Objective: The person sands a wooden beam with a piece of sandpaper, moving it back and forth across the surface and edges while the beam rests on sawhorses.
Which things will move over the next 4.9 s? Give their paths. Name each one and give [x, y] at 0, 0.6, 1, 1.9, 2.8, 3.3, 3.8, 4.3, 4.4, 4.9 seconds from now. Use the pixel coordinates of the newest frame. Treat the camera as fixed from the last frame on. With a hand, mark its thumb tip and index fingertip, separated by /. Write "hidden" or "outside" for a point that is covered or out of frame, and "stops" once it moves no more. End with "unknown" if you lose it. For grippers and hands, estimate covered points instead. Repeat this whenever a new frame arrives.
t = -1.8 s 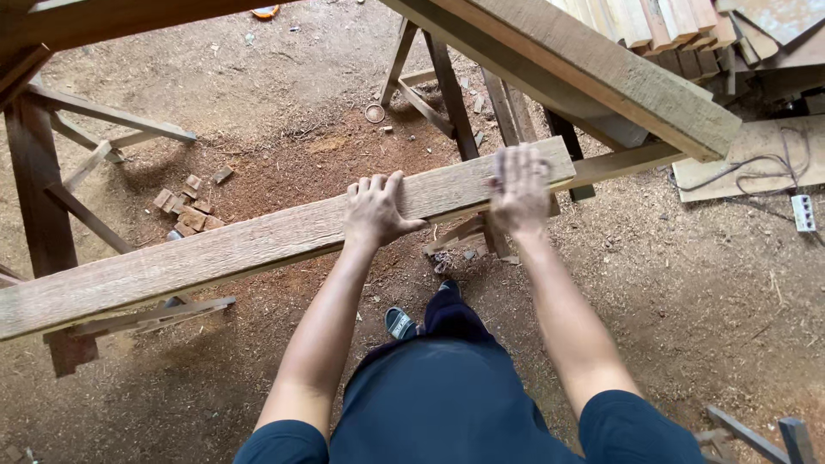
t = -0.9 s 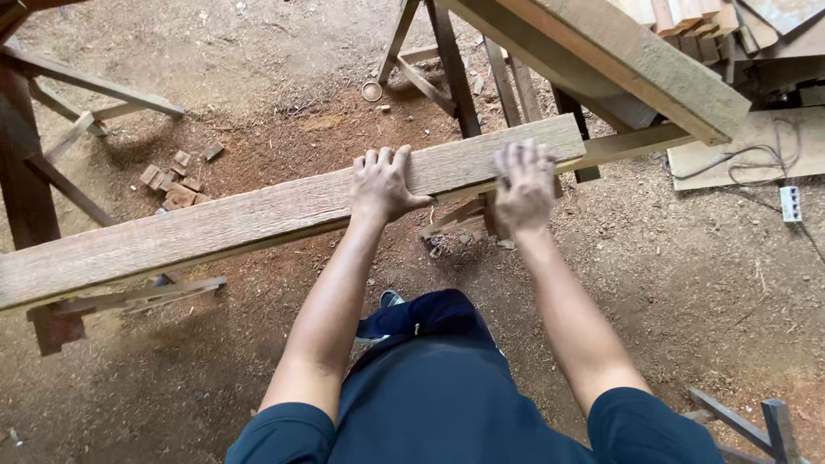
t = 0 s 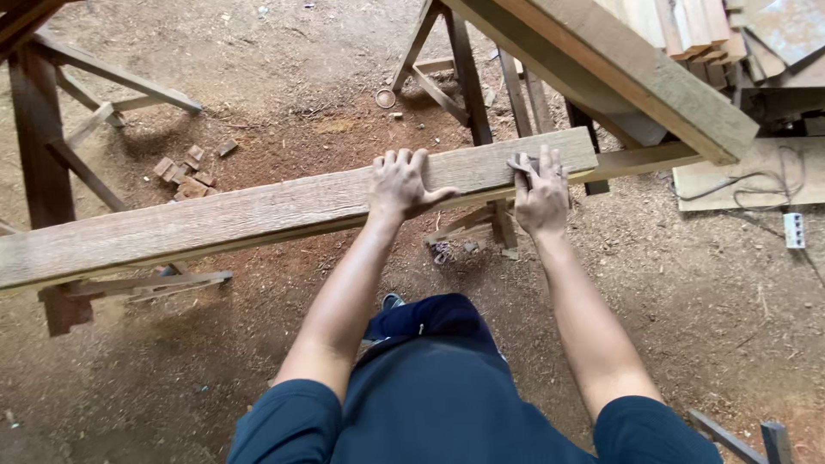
piece of sandpaper: [531, 168] [542, 168] [517, 168] [395, 215] [418, 177] [404, 182] [424, 172] [432, 184] [477, 168] [510, 161]
long pale wooden plank: [286, 208] [282, 214] [287, 208] [285, 216] [278, 206] [271, 210] [239, 214] [248, 216] [245, 217] [246, 223]
left hand: [452, 193]/[418, 156] [439, 178]/[427, 154] [425, 167]/[425, 152] [341, 173]/[315, 187] [336, 167]/[313, 182] [328, 165]/[318, 176] [355, 212]/[317, 163] [350, 228]/[314, 172] stops
right hand: [506, 169]/[511, 161] [523, 174]/[524, 161] [499, 181]/[484, 169] [416, 215]/[391, 202] [408, 197]/[392, 182] [408, 205]/[372, 191] [425, 190]/[409, 159] [413, 193]/[412, 171] [453, 169]/[457, 157] [483, 161]/[472, 133]

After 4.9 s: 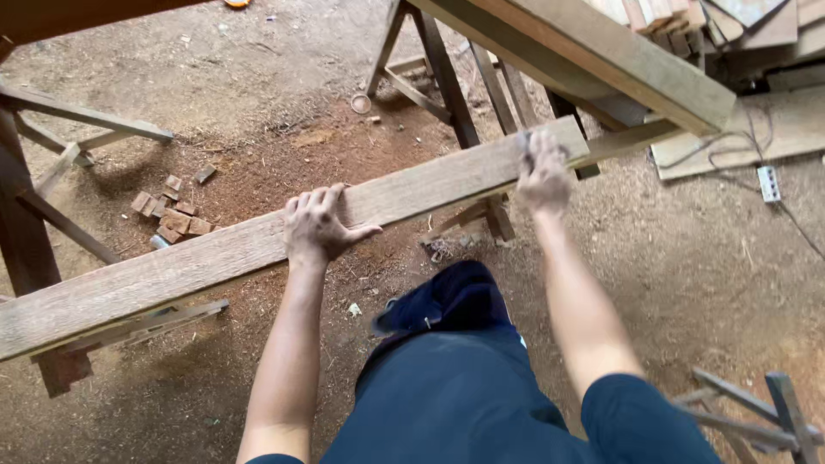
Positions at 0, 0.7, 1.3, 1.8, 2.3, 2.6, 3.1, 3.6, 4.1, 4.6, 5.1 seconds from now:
piece of sandpaper: [535, 148] [516, 176] [540, 170] [532, 174] [552, 156] [531, 177] [546, 144] [540, 160] [548, 184] [558, 160] [568, 145]
long pale wooden plank: [280, 236] [284, 235] [321, 232] [320, 227] [315, 221] [308, 227] [318, 224] [329, 228] [313, 228] stops
left hand: [382, 231]/[337, 184] [392, 242]/[356, 179] [480, 237]/[458, 182] [509, 209]/[476, 150] [508, 197]/[476, 140] [527, 202]/[490, 133] [526, 198]/[500, 133] [538, 199]/[511, 131] [538, 208]/[517, 137] [529, 195]/[512, 144] [491, 185]/[456, 159]
right hand: [508, 151]/[494, 125] [508, 178]/[500, 161] [546, 157]/[539, 140] [541, 167]/[531, 152] [547, 165]/[539, 139] [548, 174]/[533, 152] [555, 158]/[544, 127] [554, 168]/[534, 146] [564, 172]/[541, 156] [567, 168]/[557, 145] [562, 164]/[554, 142]

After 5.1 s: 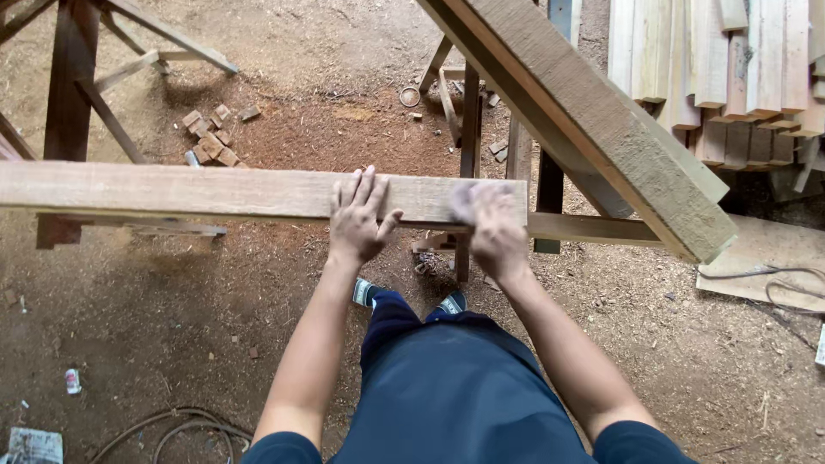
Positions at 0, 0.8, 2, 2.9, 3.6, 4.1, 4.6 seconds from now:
piece of sandpaper: [474, 201] [436, 202] [426, 210] [440, 200] [341, 186] [296, 177] [301, 182]
long pale wooden plank: [200, 191] [208, 185] [219, 182] [248, 183] [258, 184] [249, 177] [264, 181]
left hand: [405, 214]/[382, 177] [413, 219]/[391, 158] [408, 219]/[407, 161] [431, 207]/[436, 179] [358, 195]/[354, 170] [309, 180]/[304, 153] [304, 190]/[316, 161]
right hand: [463, 217]/[462, 193] [437, 219]/[427, 194] [435, 234]/[415, 200] [472, 168]/[470, 166] [465, 181]/[470, 159] [470, 160]/[471, 148] [482, 159]/[487, 159]

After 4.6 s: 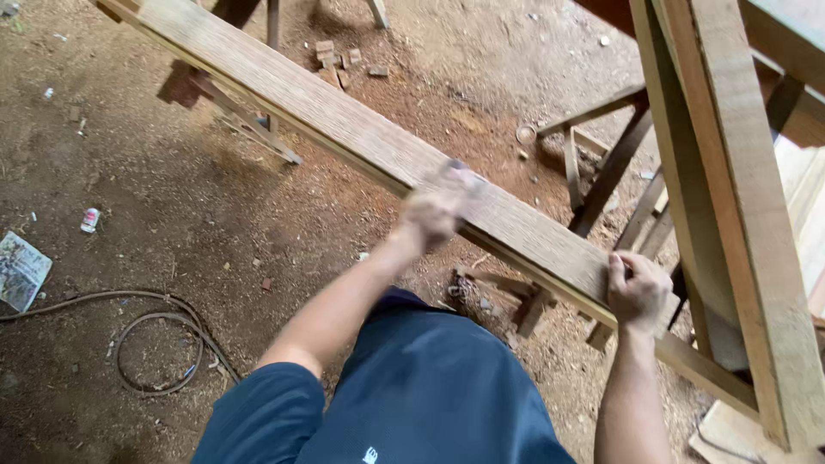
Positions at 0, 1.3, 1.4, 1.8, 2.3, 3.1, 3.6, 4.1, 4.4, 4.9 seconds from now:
piece of sandpaper: [458, 184] [333, 115] [384, 148] [356, 131] [326, 126] [337, 147] [331, 146] [275, 100] [230, 84] [152, 48]
long pale wooden plank: [406, 157] [409, 170] [418, 180] [416, 180] [426, 190] [420, 201] [410, 196] [404, 183] [381, 172] [329, 165]
left hand: [458, 193]/[480, 174] [360, 142]/[371, 112] [384, 160]/[400, 137] [363, 148]/[371, 117] [338, 161]/[344, 119] [335, 165]/[350, 168] [323, 155]/[336, 131] [276, 112]/[285, 88] [238, 101]/[248, 79] [164, 66]/[180, 52]
right hand: [612, 254]/[613, 255] [468, 182]/[474, 181] [468, 184]/[475, 181] [464, 190]/[477, 185] [463, 191]/[486, 198] [377, 162]/[401, 156] [382, 166]/[403, 155] [379, 171]/[407, 154] [316, 148]/[337, 110] [237, 144]/[265, 89]

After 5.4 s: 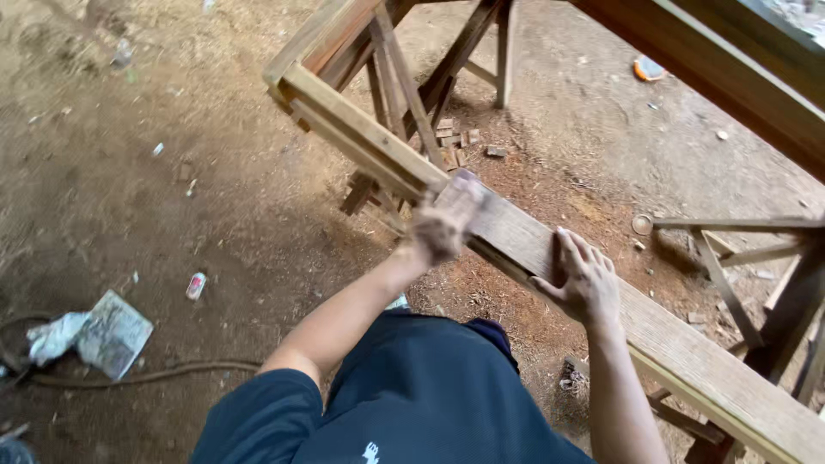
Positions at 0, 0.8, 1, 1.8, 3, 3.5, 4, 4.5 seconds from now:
piece of sandpaper: [464, 195] [466, 216] [419, 166] [427, 182] [547, 252] [643, 314] stops
long pale wooden plank: [638, 322] [633, 312] [641, 308] [657, 316] [659, 331] [657, 337] stops
left hand: [470, 215]/[491, 185] [457, 234]/[475, 204] [419, 181]/[436, 156] [426, 211]/[436, 170] [464, 275]/[491, 192] [469, 269]/[493, 197] [483, 277]/[517, 209] [482, 280]/[531, 208]
right hand: [530, 281]/[566, 229] [466, 234]/[501, 188] [476, 233]/[520, 192] [421, 186]/[463, 157] [532, 258]/[555, 254] [627, 295]/[670, 291] [628, 299]/[669, 295] [628, 306]/[667, 283]

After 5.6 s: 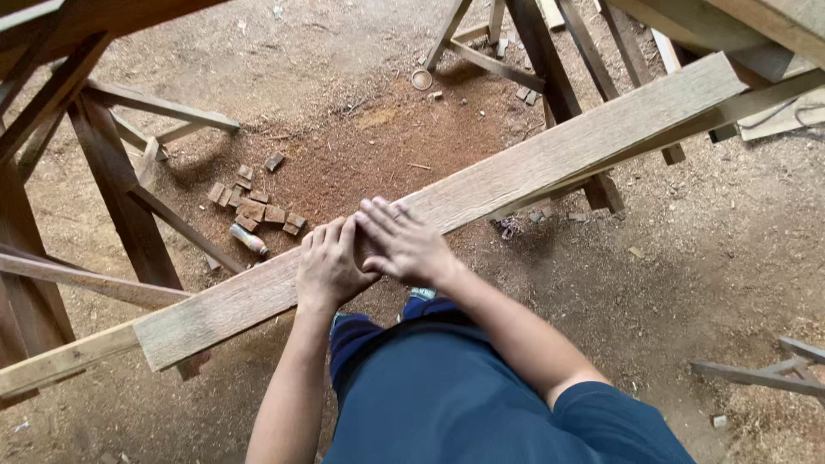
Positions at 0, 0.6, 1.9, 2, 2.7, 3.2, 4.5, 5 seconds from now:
piece of sandpaper: [379, 229] [462, 174] [544, 168] [534, 172] [501, 191] [573, 157] [602, 138] [640, 120]
long pale wooden plank: [451, 202] [452, 201] [466, 202] [462, 204] [445, 210] [428, 212] [419, 218] [408, 214]
left hand: [382, 268]/[350, 213] [382, 279]/[353, 211] [406, 274]/[364, 207] [409, 273]/[359, 211] [442, 256]/[402, 195] [449, 242]/[401, 193] [515, 225]/[491, 152] [500, 217]/[499, 170]
right hand: [369, 256]/[369, 208] [448, 195]/[445, 157] [504, 199]/[534, 147] [485, 215]/[513, 154] [482, 259]/[488, 189] [526, 216]/[553, 143] [561, 186]/[580, 121] [600, 159]/[623, 101]

